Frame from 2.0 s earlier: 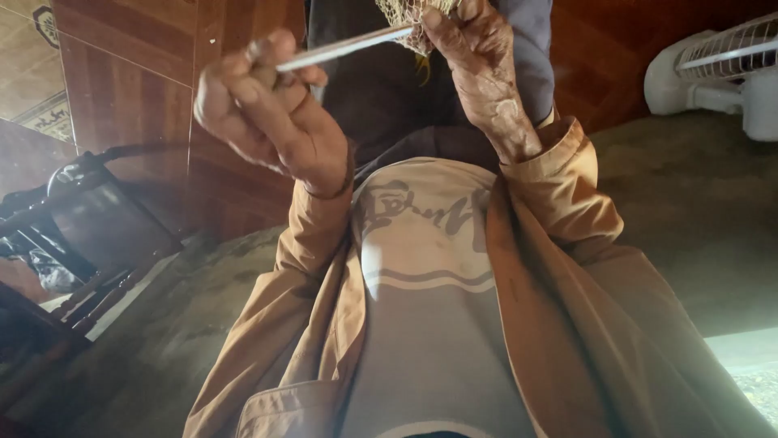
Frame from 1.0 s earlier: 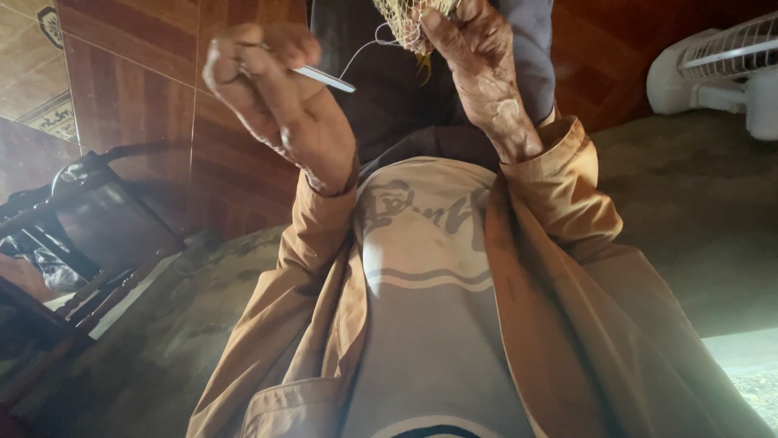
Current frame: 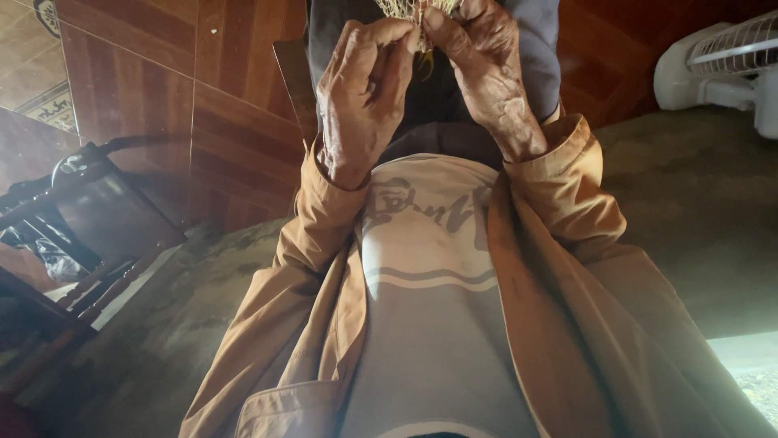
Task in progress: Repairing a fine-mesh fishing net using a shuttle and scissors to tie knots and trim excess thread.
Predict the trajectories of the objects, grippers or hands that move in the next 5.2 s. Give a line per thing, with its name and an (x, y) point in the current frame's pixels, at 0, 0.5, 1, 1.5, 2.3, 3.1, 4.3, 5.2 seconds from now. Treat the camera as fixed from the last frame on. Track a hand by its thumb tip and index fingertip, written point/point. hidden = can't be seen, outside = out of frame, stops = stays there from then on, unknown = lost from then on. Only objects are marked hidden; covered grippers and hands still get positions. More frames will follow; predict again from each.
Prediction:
beige fine-mesh fishing net: (413, 11) (414, 19) (417, 22) (414, 23) (414, 26) (414, 25) (413, 29) (412, 32)
left hand: (414, 39)/(413, 31) (413, 59)/(412, 58) (435, 84)/(436, 80) (431, 87)/(436, 86) (404, 56)/(397, 61) (410, 62)/(407, 56) (407, 60)/(404, 52) (399, 75)/(399, 73)
right hand: (427, 15)/(428, 39) (429, 19)/(438, 40) (428, 23)/(424, 34) (426, 26)/(446, 47) (423, 24)/(434, 42) (426, 32)/(419, 35) (418, 31)/(410, 26) (424, 30)/(430, 49)

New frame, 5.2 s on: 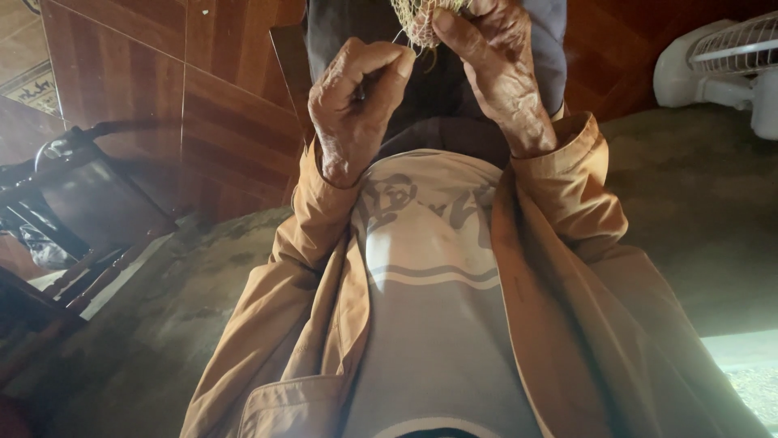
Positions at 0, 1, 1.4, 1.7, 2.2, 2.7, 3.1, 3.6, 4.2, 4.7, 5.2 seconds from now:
beige fine-mesh fishing net: (422, 17) (419, 20) (423, 18) (429, 20) (427, 24) (424, 27) (426, 26) (424, 30) stops
left hand: (408, 62)/(407, 60) (424, 86)/(419, 86) (418, 90)/(410, 92) (402, 88)/(393, 98) (419, 97)/(406, 105) (425, 100)/(413, 105) (422, 97)/(410, 105) (420, 102)/(408, 110) (434, 114)/(424, 122) (436, 116)/(427, 123) (441, 112)/(427, 123)
right hand: (435, 15)/(440, 35) (436, 14)/(438, 30) (428, 29)/(430, 42) (441, 32)/(435, 11) (439, 32)/(441, 44) (434, 32)/(434, 42) (448, 22)/(453, 38) (436, 29)/(444, 57) (438, 29)/(449, 46) (443, 30)/(445, 48) (439, 36)/(475, 55)

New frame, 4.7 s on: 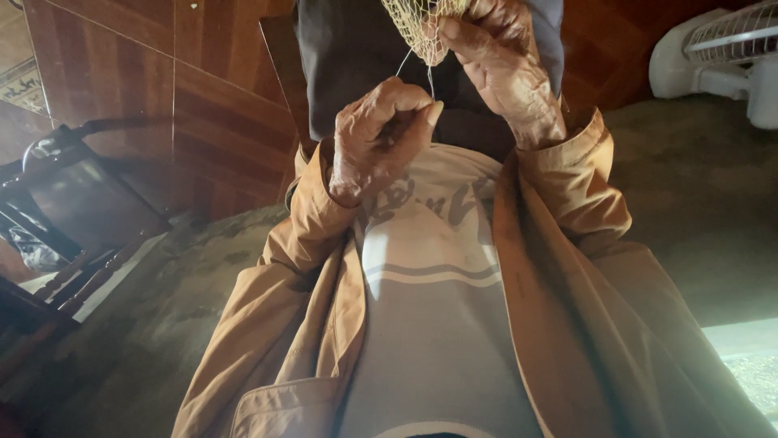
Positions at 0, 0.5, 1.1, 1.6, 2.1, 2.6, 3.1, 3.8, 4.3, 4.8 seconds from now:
beige fine-mesh fishing net: (421, 23) (420, 26) (420, 26) (419, 25) (418, 27) (418, 29) (414, 30) (413, 30) (418, 23) (434, 11)
slim white netting shuttle: hidden hidden hidden hidden hidden hidden hidden hidden (84, 57) (52, 67)
left hand: (434, 110)/(425, 116) (438, 105)/(425, 117) (443, 113)/(432, 119) (440, 110)/(427, 118) (442, 106)/(433, 116) (445, 108)/(436, 117) (448, 104)/(437, 115) (381, 87)/(394, 91) (291, 58)/(236, 49) (248, 68)/(209, 67)
right hand: (439, 20)/(442, 39) (435, 27)/(472, 46) (426, 32)/(436, 53) (428, 20)/(438, 55) (419, 22)/(432, 53) (417, 33)/(431, 48) (414, 38)/(424, 49) (419, 42)/(435, 54) (423, 29)/(448, 45) (437, 21)/(473, 36)

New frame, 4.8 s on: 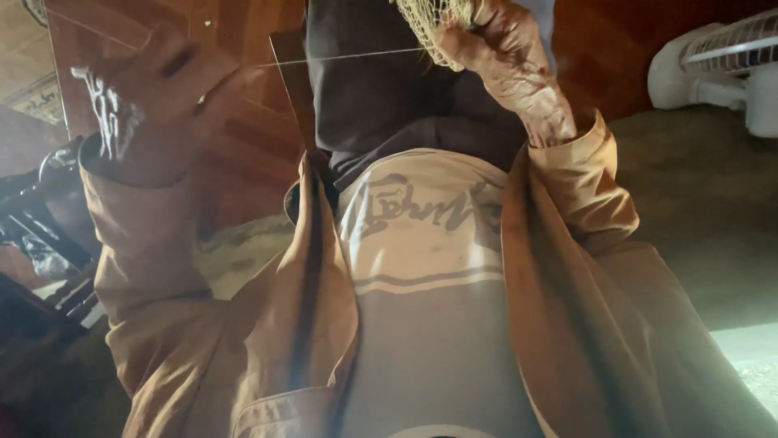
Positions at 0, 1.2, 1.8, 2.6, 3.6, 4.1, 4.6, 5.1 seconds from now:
beige fine-mesh fishing net: (435, 22) outside outside outside outside outside outside outside
slim white netting shuttle: (83, 74) (421, 150) (437, 105) (432, 78) (422, 78) (412, 95) (412, 93) (418, 83)
left hand: (261, 75)/(225, 75) (408, 69)/(434, 86) (413, 49)/(392, 59) (411, 2)/(397, 21) outside outside outside outside
right hand: (438, 31)/(472, 44) (516, 24)/(498, 11) (528, 13)/(534, 11) outside outside outside outside outside

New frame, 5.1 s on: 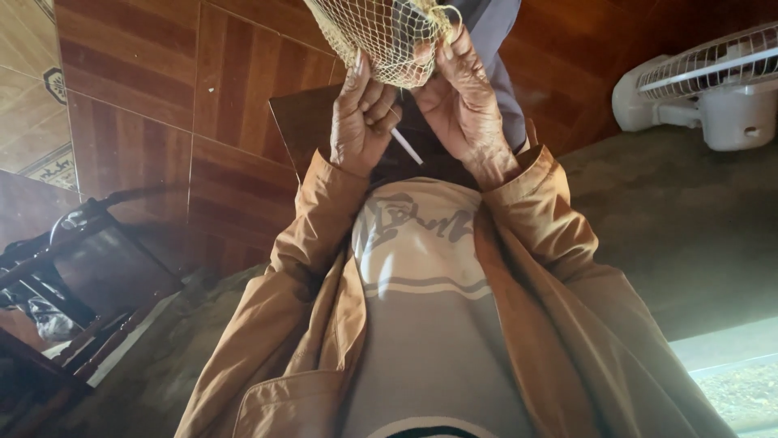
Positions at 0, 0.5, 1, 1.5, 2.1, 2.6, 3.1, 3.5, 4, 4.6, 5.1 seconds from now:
beige fine-mesh fishing net: (384, 34) (396, 38) (391, 42) (390, 42) (390, 44) (391, 48) (393, 49) (389, 51) (384, 50) (378, 40) (382, 45)
slim white netting shuttle: (400, 139) (381, 155) (406, 156) (402, 128) (395, 86) (398, 87) (399, 86) (396, 87) (364, 123) (374, 104) (386, 104)
left hand: (365, 68)/(365, 67) (336, 83)/(362, 101) (411, 128)/(428, 134) (341, 153)/(370, 94) (391, 112)/(390, 89) (394, 111)/(392, 91) (399, 113)/(395, 89) (394, 114)/(391, 87) (397, 96)/(376, 90) (405, 78)/(391, 49) (397, 78)/(392, 69)
right hand: (438, 51)/(438, 28) (443, 48)/(446, 45) (443, 48)/(442, 39) (433, 53)/(437, 45) (427, 60)/(436, 49) (427, 62)/(435, 55) (428, 65)/(440, 58) (425, 66)/(434, 61) (414, 74)/(424, 67) (406, 85)/(417, 78) (397, 82)/(413, 75)

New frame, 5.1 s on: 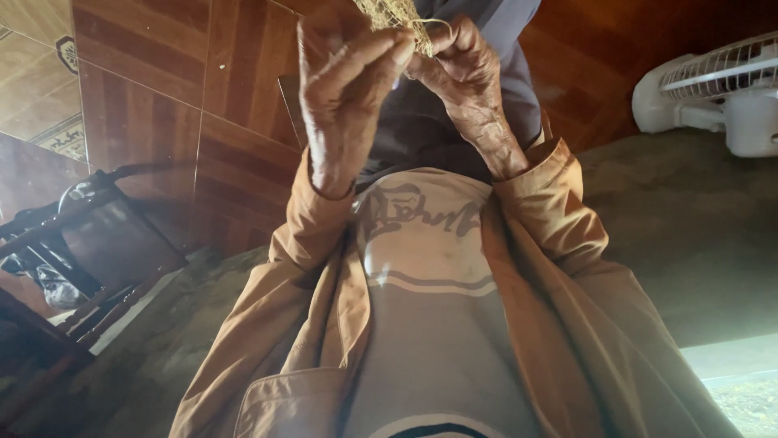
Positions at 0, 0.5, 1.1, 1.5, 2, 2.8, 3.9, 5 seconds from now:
beige fine-mesh fishing net: (395, 17) (390, 32) (395, 37) stops
slim white netting shuttle: (396, 80) (308, 38) (244, 117) (397, 136) (427, 170) (415, 133) (397, 124) (378, 121)
left hand: (409, 53)/(404, 41) (236, 24)/(240, 7) (224, 83)/(215, 46) (384, 106)/(405, 98) (349, 171)/(378, 107) (403, 94)/(410, 95) (385, 86)/(360, 59) (354, 123)/(361, 108)
right hand: (410, 61)/(426, 54) (408, 66)/(429, 66) (421, 57)/(440, 49) (428, 55)/(444, 43) (430, 47)/(445, 37) (436, 42)/(447, 29) (436, 44)/(440, 43) (427, 49)/(443, 41)

